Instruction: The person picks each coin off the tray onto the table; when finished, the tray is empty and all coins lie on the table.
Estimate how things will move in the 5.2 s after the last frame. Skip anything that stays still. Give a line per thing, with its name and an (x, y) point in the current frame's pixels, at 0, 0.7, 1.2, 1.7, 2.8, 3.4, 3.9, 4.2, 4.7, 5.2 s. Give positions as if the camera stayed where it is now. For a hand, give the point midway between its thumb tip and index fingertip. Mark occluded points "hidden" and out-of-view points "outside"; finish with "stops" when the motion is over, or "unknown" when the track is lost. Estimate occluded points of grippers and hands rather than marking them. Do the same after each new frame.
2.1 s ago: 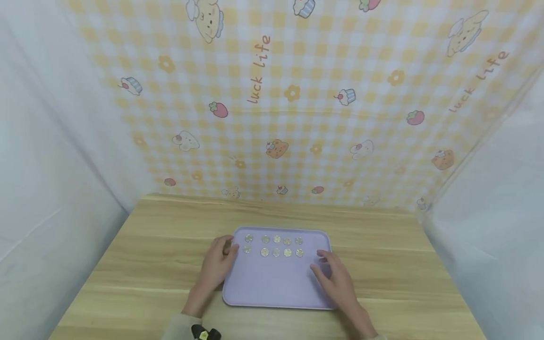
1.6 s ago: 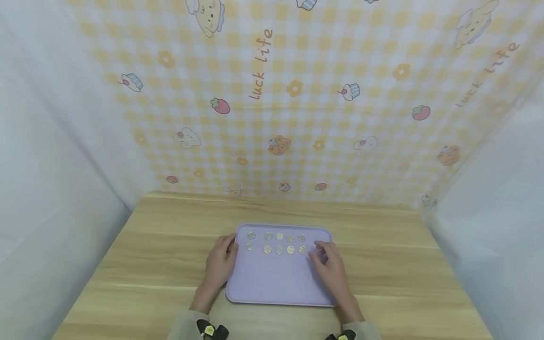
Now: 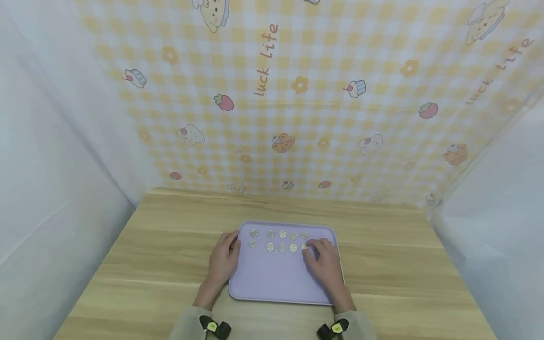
silver coin: (304, 246) (305, 248) (306, 247) (305, 247) (304, 250) (305, 250) (306, 247) (307, 245) (310, 244) (317, 241)
right hand: (303, 250) (301, 251) (303, 250) (301, 247) (298, 253) (298, 253) (300, 251) (302, 248) (305, 246) (314, 243)

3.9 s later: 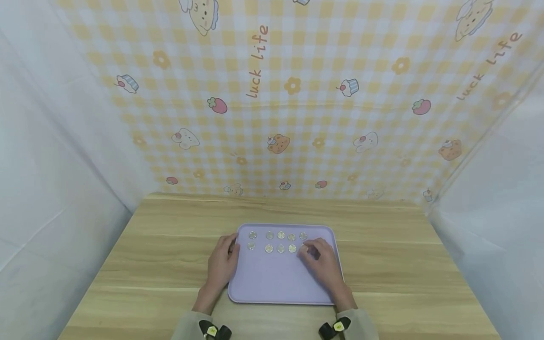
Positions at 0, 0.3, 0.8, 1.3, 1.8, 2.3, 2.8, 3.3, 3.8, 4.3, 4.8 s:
silver coin: (304, 247) (305, 245) (308, 245) (316, 241) (336, 237) (349, 237) stops
right hand: (299, 251) (300, 248) (304, 247) (312, 243) (333, 238) (346, 238) stops

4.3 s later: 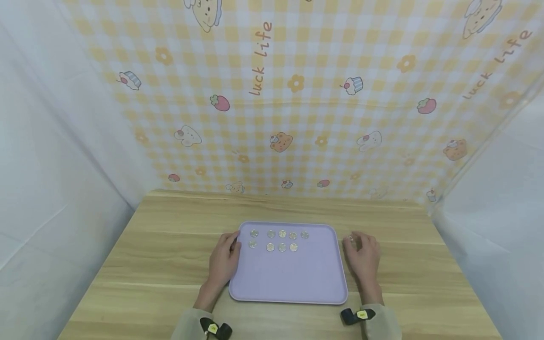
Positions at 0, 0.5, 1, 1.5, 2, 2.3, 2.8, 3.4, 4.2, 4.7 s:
right hand: (348, 238) (350, 237) (345, 238) (336, 238) (321, 235) (315, 232) (306, 235) (304, 240) stops

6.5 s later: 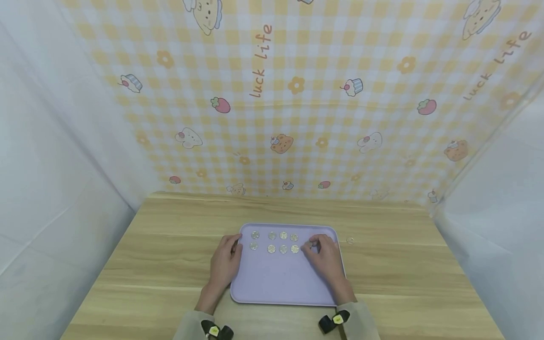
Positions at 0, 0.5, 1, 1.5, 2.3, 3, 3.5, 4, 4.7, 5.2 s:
silver coin: (309, 244) (310, 243) (318, 237) (330, 236) (356, 237) (362, 241) stops
right hand: (304, 247) (306, 245) (315, 239) (327, 236) (354, 236) (362, 241) (361, 241) (360, 241) (361, 239) (363, 237)

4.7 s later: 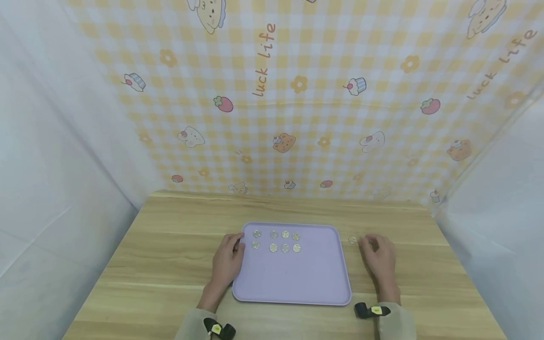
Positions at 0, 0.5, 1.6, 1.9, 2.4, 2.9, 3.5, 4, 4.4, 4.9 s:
right hand: (363, 239) (365, 236) (324, 235) (313, 237) (294, 245) (291, 248) stops

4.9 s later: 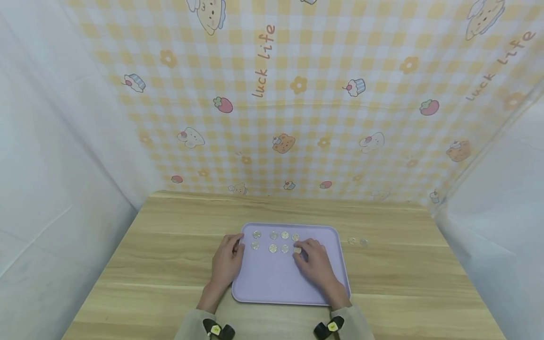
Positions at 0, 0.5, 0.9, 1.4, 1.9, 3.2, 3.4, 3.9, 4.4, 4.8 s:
silver coin: (298, 250) (299, 251) (298, 252) (298, 252) (299, 253) (354, 235) (363, 235) (380, 242) (375, 242) (375, 242)
right hand: (291, 252) (291, 253) (291, 254) (291, 255) (292, 256) (350, 234) (361, 234) (380, 242) (374, 245) (373, 243)

